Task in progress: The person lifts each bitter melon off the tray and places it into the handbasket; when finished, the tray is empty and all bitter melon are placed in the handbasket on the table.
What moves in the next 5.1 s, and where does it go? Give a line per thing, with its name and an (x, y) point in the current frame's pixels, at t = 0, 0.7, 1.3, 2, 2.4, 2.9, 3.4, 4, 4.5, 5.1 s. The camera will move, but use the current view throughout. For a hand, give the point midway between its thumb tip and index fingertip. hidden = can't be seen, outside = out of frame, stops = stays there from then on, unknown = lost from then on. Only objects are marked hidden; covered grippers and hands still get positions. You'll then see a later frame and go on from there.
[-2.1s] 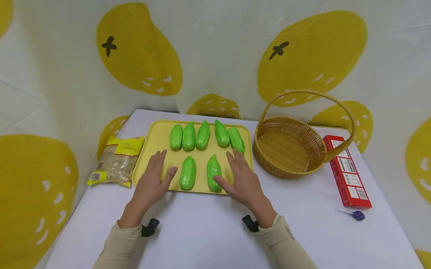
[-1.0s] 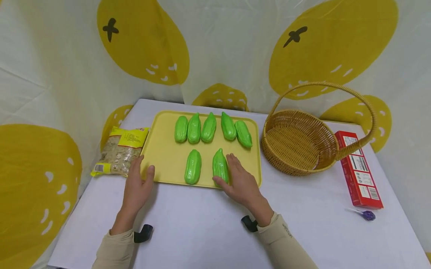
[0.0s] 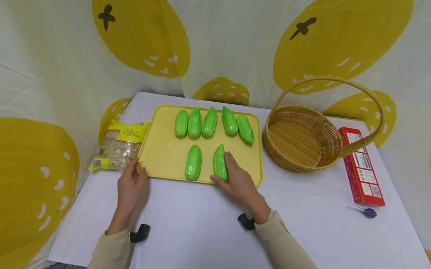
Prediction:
green bitter melon: (220, 163) (219, 162) (218, 160) (231, 152) (245, 144) (264, 138) (283, 136) (295, 136) (297, 137) (299, 132)
right hand: (223, 165) (223, 165) (221, 164) (233, 157) (248, 150) (267, 144) (286, 139) (300, 138) (302, 137) (304, 132)

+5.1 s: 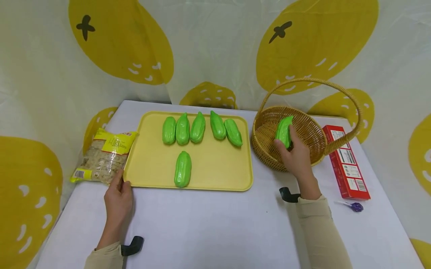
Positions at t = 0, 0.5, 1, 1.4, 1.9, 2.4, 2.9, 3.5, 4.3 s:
green bitter melon: (284, 132) (284, 132) (286, 134) (285, 137) (282, 138) stops
right hand: (289, 132) (289, 131) (292, 131) (289, 134) (286, 136) (287, 135) (296, 131) (288, 126) (252, 138)

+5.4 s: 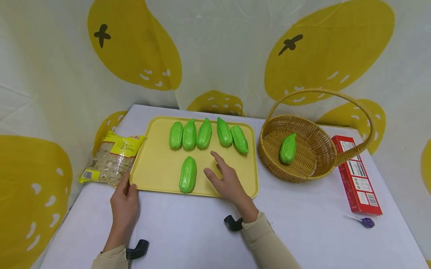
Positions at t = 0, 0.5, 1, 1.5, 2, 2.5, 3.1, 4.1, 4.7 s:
green bitter melon: (188, 175) (188, 175) (188, 175) (188, 175) (188, 174) (188, 173) (194, 170) (206, 163) (217, 158)
right hand: (212, 161) (197, 167) (192, 168) (189, 169) (190, 169) (191, 168) (197, 165) (213, 157) (226, 152)

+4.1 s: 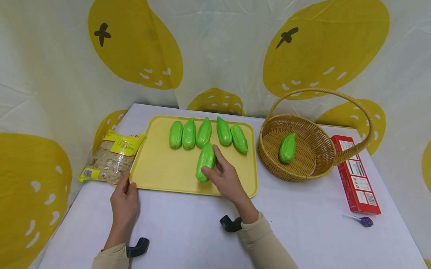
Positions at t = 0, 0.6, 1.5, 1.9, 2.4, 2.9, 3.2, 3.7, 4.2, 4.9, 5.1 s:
green bitter melon: (205, 162) (217, 157) (239, 152) (255, 150) (269, 149) (282, 148) (289, 146) (301, 146) (301, 150) stops
right hand: (213, 156) (226, 151) (251, 147) (267, 145) (280, 144) (294, 142) (302, 140) (314, 138) (313, 141) stops

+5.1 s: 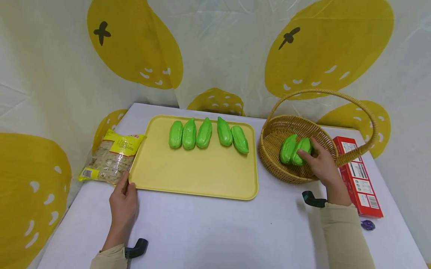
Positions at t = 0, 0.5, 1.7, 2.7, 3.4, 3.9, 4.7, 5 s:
green bitter melon: (302, 152) (300, 150) (292, 153) stops
right hand: (312, 142) (310, 141) (304, 143) (304, 131) (289, 132) (276, 130) (250, 132) (246, 132)

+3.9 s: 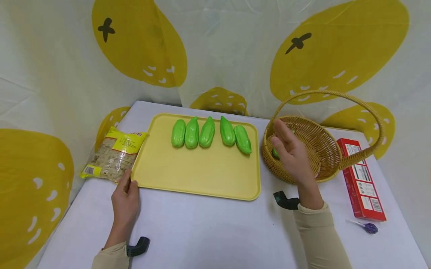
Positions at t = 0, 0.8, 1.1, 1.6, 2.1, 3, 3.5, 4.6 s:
green bitter melon: (243, 140) (243, 140) (243, 140) (242, 139) (243, 138) (245, 138) (243, 135) (248, 130)
right hand: (281, 131) (254, 132) (249, 132) (247, 134) (247, 137) (250, 138) (250, 136) (257, 135)

